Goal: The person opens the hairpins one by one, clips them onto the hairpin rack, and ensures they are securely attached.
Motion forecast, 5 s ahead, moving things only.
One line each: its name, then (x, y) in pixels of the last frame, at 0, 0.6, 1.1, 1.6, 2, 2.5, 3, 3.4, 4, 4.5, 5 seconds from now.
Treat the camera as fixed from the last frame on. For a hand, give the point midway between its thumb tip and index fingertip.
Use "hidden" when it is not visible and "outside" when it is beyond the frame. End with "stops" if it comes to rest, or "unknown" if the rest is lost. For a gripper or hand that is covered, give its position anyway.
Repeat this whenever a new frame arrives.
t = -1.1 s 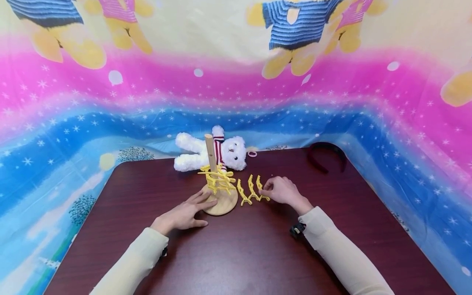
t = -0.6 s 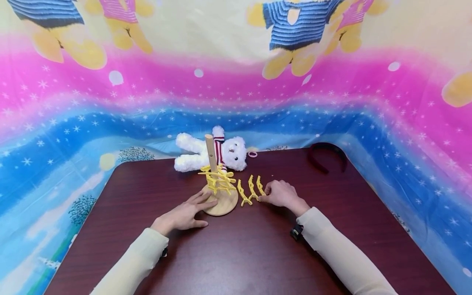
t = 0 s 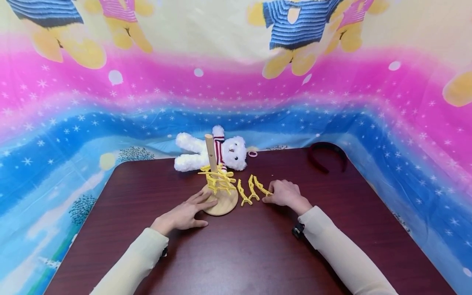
yellow hair clip: (261, 187) (263, 186) (264, 183) (261, 176) (255, 170) (249, 166) (240, 169) (229, 170) (220, 169) stops
right hand: (270, 199) (273, 197) (273, 190) (270, 181) (264, 175) (258, 172) (252, 173) (243, 173) (232, 172) (228, 171) (228, 170)

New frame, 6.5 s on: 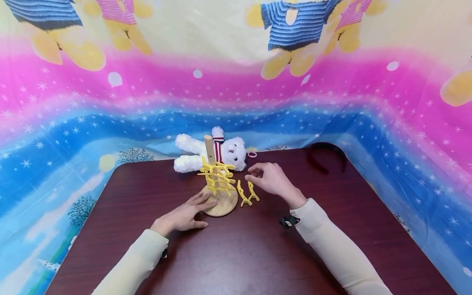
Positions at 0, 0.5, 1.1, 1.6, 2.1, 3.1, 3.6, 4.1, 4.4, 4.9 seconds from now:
yellow hair clip: (251, 190) (251, 190) (251, 187) (252, 186) (252, 187) (254, 184) (256, 181) (254, 174) (250, 167) (244, 163)
right hand: (249, 176) (255, 186) (255, 197) (260, 196) (262, 197) (264, 190) (265, 186) (262, 178) (260, 173) (257, 168)

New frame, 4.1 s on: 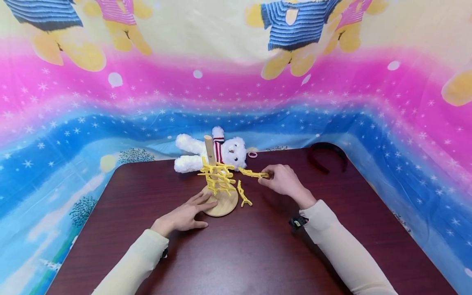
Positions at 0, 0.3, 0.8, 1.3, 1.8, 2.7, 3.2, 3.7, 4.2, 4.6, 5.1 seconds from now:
yellow hair clip: (254, 174) (250, 168) (244, 162) (232, 165) (220, 164) (216, 162) stops
right hand: (263, 178) (260, 173) (257, 168) (247, 168) (236, 167) (228, 164) (229, 161) (229, 161) (233, 162) (242, 167) (249, 180)

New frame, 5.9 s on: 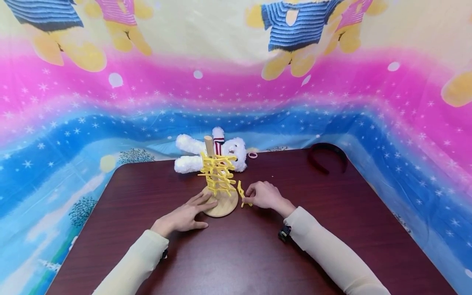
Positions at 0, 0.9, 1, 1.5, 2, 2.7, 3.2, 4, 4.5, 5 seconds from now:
yellow hair clip: (242, 194) (242, 192) (242, 192) (245, 192) (247, 191) (250, 183) (250, 172) (251, 153) (239, 154) (224, 156)
right hand: (247, 200) (253, 200) (252, 201) (256, 202) (257, 198) (260, 187) (261, 177) (263, 158) (255, 158) (239, 159)

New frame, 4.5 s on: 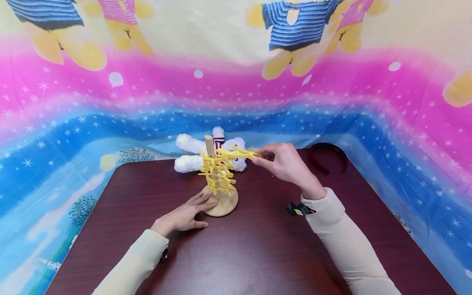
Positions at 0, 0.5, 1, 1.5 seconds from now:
yellow hair clip: (239, 153) (224, 155) (214, 153) (217, 151)
right hand: (255, 158) (240, 159) (230, 156) (229, 153)

